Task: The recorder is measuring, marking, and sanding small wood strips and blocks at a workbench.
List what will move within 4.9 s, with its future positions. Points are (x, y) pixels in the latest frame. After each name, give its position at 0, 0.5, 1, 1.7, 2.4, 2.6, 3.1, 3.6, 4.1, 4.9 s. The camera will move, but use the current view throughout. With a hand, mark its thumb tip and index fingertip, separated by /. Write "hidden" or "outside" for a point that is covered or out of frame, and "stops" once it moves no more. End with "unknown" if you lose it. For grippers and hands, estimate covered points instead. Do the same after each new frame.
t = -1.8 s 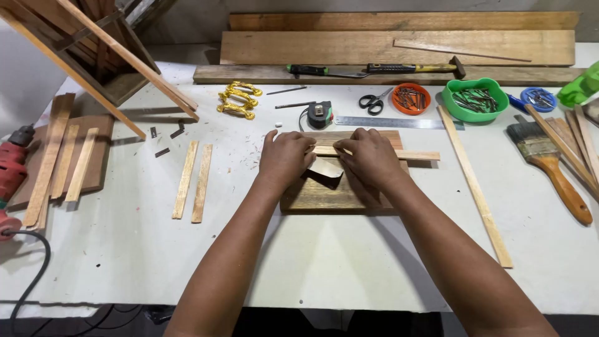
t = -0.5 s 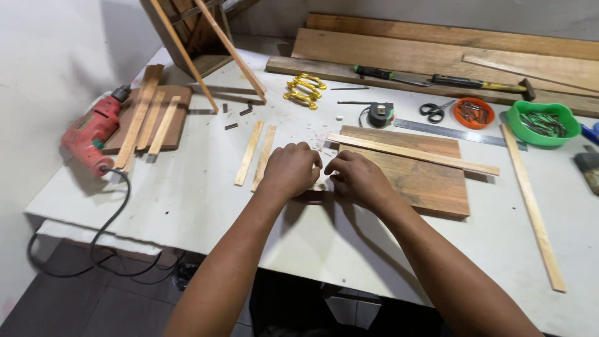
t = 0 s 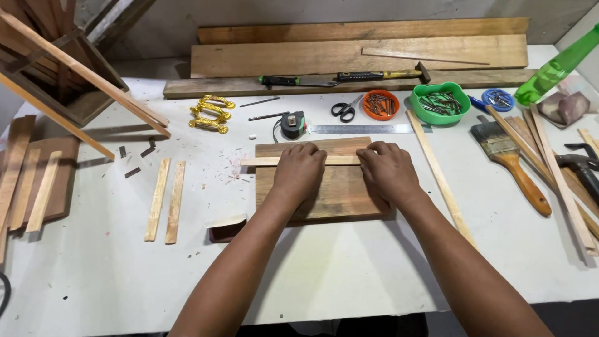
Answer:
thin pale wood strip: (328, 160) (309, 183) (314, 186) stops
black and green tape measure: (293, 124) (293, 124) (293, 124) (306, 114) (327, 152) (338, 167) (337, 167) (330, 166) (324, 167) (339, 170)
left hand: (320, 162)/(321, 158) (307, 183)/(306, 177) (318, 173)/(314, 156) (309, 144)/(303, 117) (329, 168)/(332, 138) (348, 184)/(343, 150) (346, 180)/(345, 154) (347, 176)/(340, 159) (338, 173)/(327, 163) (357, 171)/(341, 171)
right hand: (362, 162)/(360, 153) (349, 183)/(348, 175) (351, 173)/(345, 158) (319, 139)/(314, 114) (338, 164)/(336, 144) (349, 171)/(348, 158) (351, 166)/(350, 155) (348, 166)/(347, 160) (378, 167)/(372, 162) (384, 170)/(380, 169)

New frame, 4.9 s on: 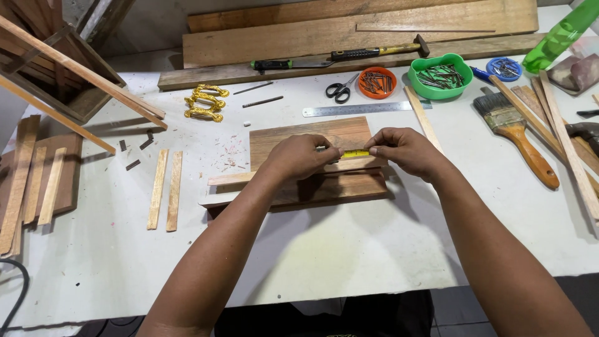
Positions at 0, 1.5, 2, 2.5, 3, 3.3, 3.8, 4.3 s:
black and green tape measure: (325, 153) (313, 153) (303, 160) (303, 160) (303, 160) (303, 160) (303, 160) (312, 152)
small white chalk piece: (247, 123) (247, 123) hidden hidden hidden hidden (287, 119) (349, 143)
left hand: (342, 153)/(329, 154) (335, 149)/(313, 155) (303, 130)/(292, 134) (230, 131)/(228, 127) (231, 135)/(225, 133) (234, 132)/(229, 130) (292, 125)/(283, 121) (309, 162)/(311, 143)
right hand: (373, 150)/(368, 149) (372, 151)/(373, 150) (330, 134)/(333, 127) (245, 135)/(243, 128) (237, 134)/(237, 126) (238, 132)/(241, 125) (293, 125)/(294, 117) (351, 146)/(354, 141)

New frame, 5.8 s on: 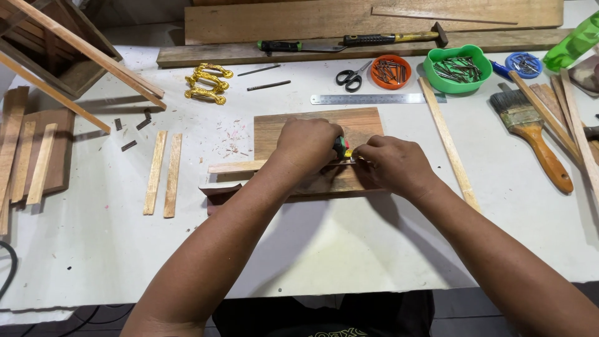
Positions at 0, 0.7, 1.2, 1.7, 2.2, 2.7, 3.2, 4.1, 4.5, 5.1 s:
black and green tape measure: (338, 146) (340, 148) (328, 138) (287, 149) (288, 149) (291, 149) (294, 151) (295, 150) (270, 150) (251, 156)
small white chalk piece: (353, 159) (362, 157) (359, 142) (340, 141) (340, 144) (338, 148) (303, 165) (308, 157) (294, 154) (280, 157)
left hand: (330, 153)/(333, 143) (330, 154)/(335, 144) (325, 149)/(329, 130) (282, 161)/(287, 139) (281, 162)/(286, 142) (281, 159)/(289, 143) (281, 160)/(289, 144) (280, 159)/(287, 143) (260, 163)/(266, 140) (237, 171)/(244, 149)
right hand: (359, 163)/(360, 157) (366, 160)/(367, 153) (364, 146)/(364, 140) (347, 143)/(345, 140) (345, 146)/(344, 145) (341, 152)/(342, 146) (310, 166)/(312, 162) (310, 161)/(315, 156) (298, 158)/(300, 151) (282, 160)/(285, 156)

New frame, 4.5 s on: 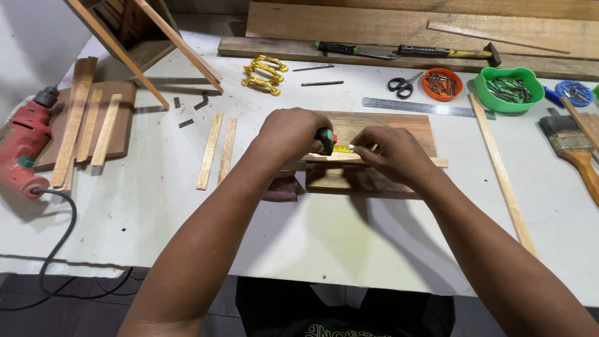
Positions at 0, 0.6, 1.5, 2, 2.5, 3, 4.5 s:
black and green tape measure: (324, 141) (303, 146) (308, 147) (309, 147) (312, 136) (332, 128) (335, 149)
small white chalk piece: (352, 147) (335, 149) hidden hidden (328, 140) (357, 130) (344, 107)
left hand: (319, 151)/(327, 131) (294, 157)/(302, 138) (295, 155)/(301, 138) (297, 155)/(300, 138) (305, 147)/(308, 126) (327, 135)/(334, 116) (341, 110)/(337, 107)
right hand: (356, 151)/(357, 145) (338, 152)/(339, 149) (319, 168)/(321, 161) (317, 167)/(326, 165) (332, 144)/(336, 141) (360, 133)/(363, 128) (348, 111)/(349, 106)

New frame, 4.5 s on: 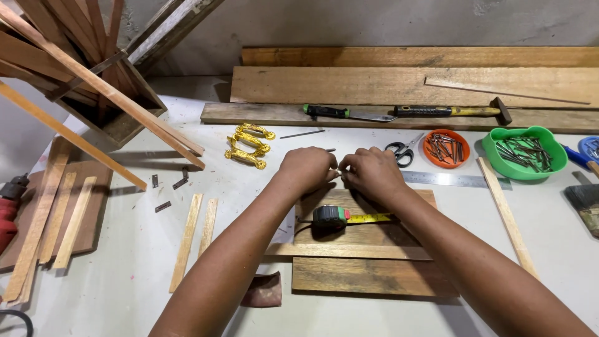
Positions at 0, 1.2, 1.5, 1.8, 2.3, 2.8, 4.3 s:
black and green tape measure: (329, 218) (334, 206) (327, 204) (316, 199) (276, 180) (259, 182) (259, 182)
steel ruler: (440, 180) (440, 180) (440, 180) (440, 180) (440, 180) (440, 180) (427, 174)
left hand: (334, 175)/(331, 170) (348, 216)/(335, 202) (334, 207)/(327, 190) (337, 209)/(315, 188) (282, 186)/(271, 164) (313, 214)/(306, 185) (377, 191)/(378, 176)
right hand: (344, 175)/(345, 169) (360, 216)/(363, 209) (351, 212)/(352, 201) (327, 204)/(327, 190) (285, 186)/(281, 170) (320, 199)/(316, 186) (435, 197)/(435, 187)

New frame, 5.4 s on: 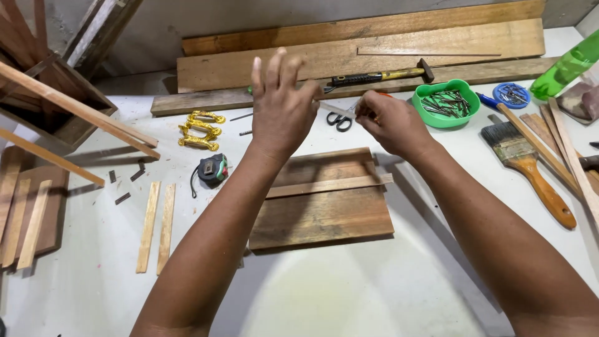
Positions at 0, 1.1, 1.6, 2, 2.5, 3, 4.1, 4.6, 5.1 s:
steel ruler: (339, 110) (344, 154) (339, 173) (339, 185) (339, 189) (340, 188) (343, 193) (336, 190) (336, 190)
left hand: (318, 106)/(314, 105) (339, 141)/(333, 130) (336, 161)/(340, 144) (336, 171)/(335, 151) (330, 201)/(341, 163) (338, 202)/(341, 164) (315, 181)/(312, 152) (279, 150)/(276, 144) (289, 147)/(283, 147)
right hand: (357, 118)/(363, 111) (348, 149)/(348, 144) (360, 176)/(358, 165) (358, 179)/(356, 170) (354, 184)/(355, 174) (351, 182)/(351, 172) (330, 166)/(331, 156) (289, 150)/(288, 142) (295, 144)/(297, 142)

